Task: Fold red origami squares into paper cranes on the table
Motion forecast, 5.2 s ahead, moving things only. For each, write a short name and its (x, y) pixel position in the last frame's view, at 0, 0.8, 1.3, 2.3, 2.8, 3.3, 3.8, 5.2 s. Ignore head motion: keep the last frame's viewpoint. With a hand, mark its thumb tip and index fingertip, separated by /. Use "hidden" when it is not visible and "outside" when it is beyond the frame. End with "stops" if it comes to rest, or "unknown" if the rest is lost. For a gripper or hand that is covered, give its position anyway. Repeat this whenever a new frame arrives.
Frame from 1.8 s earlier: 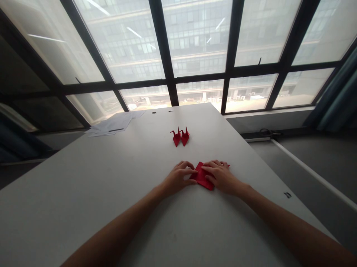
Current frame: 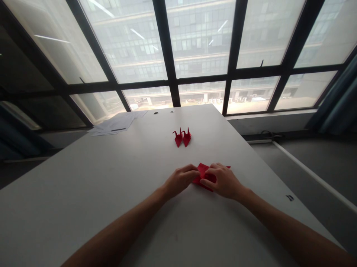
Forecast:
left hand: (197, 177)/(202, 178) (202, 182)/(207, 177) (201, 180)/(207, 175) (201, 178)/(205, 175) (202, 180)/(204, 180) (202, 180)/(205, 178) (199, 175)/(203, 161) (200, 177)/(205, 168)
right hand: (201, 180)/(205, 178) (212, 166)/(215, 175) (219, 172)/(209, 174) (216, 161)/(212, 153) (206, 171)/(203, 172) (206, 168)/(206, 172) (208, 166)/(205, 161) (212, 168)/(212, 168)

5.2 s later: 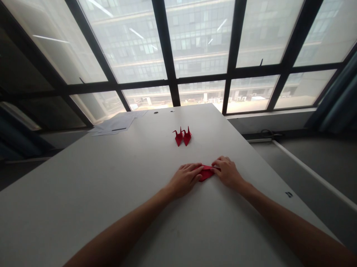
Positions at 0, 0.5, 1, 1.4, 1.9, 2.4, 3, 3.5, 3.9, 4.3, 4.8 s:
red origami paper: (206, 174) (202, 176) (202, 178) (200, 177) (199, 170) (196, 186) (200, 194) (200, 186) (200, 183) (201, 185) (202, 189)
left hand: (201, 175)/(206, 167) (196, 173)/(199, 168) (196, 169)/(198, 166) (195, 168)/(197, 166) (197, 163)/(198, 165) (203, 171)/(205, 174) (203, 171)/(206, 173) (198, 165)/(201, 168) (196, 162)/(199, 164) (197, 163)/(200, 162) (194, 160)/(200, 162)
right hand: (213, 167)/(212, 166) (210, 172)/(209, 170) (209, 171)/(207, 169) (208, 176)/(206, 173) (214, 156)/(210, 154) (203, 172)/(203, 178) (204, 170)/(206, 177) (201, 173)/(200, 175) (200, 175)/(199, 178) (198, 181)/(198, 182) (199, 187)/(200, 187)

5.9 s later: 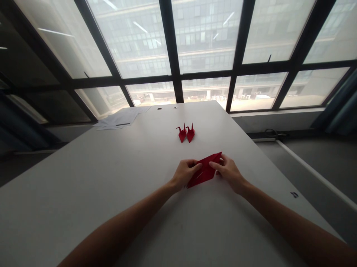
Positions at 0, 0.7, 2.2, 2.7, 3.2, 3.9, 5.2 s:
left hand: (204, 164)/(204, 168) (210, 186)/(212, 166) (203, 173)/(206, 169) (200, 167)/(204, 167) (209, 183)/(213, 164) (202, 179)/(194, 163) (206, 180)/(206, 164)
right hand: (211, 163)/(211, 157) (212, 166)/(208, 168) (212, 173)/(213, 158) (212, 164)/(211, 167) (214, 164)/(206, 157) (205, 178)/(207, 159) (206, 181)/(203, 163)

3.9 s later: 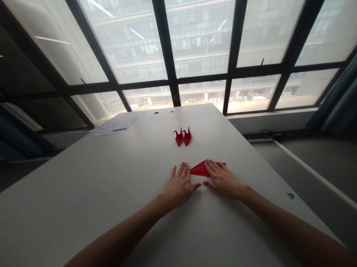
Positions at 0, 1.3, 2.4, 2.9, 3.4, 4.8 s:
red origami paper: (204, 168) (204, 168) (199, 178) (202, 175) stops
left hand: (200, 183)/(191, 167) (203, 184)/(204, 168) (199, 175)/(202, 169) (200, 175)/(205, 175) (202, 179)/(206, 178) (198, 180)/(208, 177)
right hand: (203, 182)/(204, 163) (203, 185)/(201, 167) (204, 175)/(203, 183) (211, 174)/(205, 174) (208, 170)/(203, 171) (211, 171)/(213, 157)

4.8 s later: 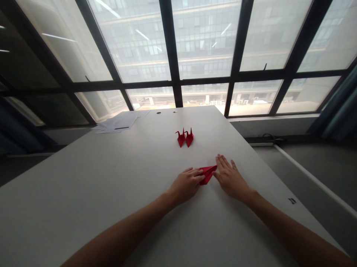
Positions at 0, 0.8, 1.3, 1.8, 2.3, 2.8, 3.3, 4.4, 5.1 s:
red origami paper: (205, 175) (201, 176) (201, 177) (200, 178) (198, 180) (198, 180) (198, 180) (202, 177) (206, 172)
left hand: (199, 182)/(209, 178) (201, 176)/(201, 178) (200, 176)/(205, 175) (196, 177)/(203, 174) (199, 174)/(203, 173) (199, 174)/(203, 173) (199, 175)/(204, 173) (204, 183)/(204, 167) (202, 177)/(208, 171)
right hand: (212, 172)/(214, 159) (202, 188)/(204, 169) (200, 193)/(206, 173) (201, 192)/(206, 174) (201, 188)/(203, 172) (205, 182)/(205, 171) (208, 174)/(207, 168) (202, 184)/(201, 167) (212, 174)/(208, 166)

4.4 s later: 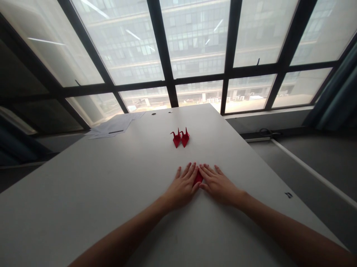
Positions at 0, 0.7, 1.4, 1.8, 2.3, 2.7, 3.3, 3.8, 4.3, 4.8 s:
red origami paper: (199, 177) (202, 172) (199, 173) (201, 172) (204, 171) (200, 169) (201, 168) (201, 168) (199, 166) (199, 164)
left hand: (200, 183)/(200, 166) (198, 177)/(204, 170) (192, 165)/(196, 169) (194, 168)/(197, 168) (201, 182)/(206, 176) (198, 176)/(200, 176) (193, 177)/(203, 174) (194, 178)/(202, 175) (199, 179)/(202, 168) (194, 173)/(196, 162)
right hand: (198, 184)/(197, 167) (208, 173)/(204, 166) (207, 169)/(203, 169) (208, 167)/(207, 169) (211, 165)/(206, 163) (205, 174)/(199, 171) (213, 165)/(209, 157) (209, 176)/(217, 162) (202, 182)/(203, 167) (201, 180)/(202, 167)

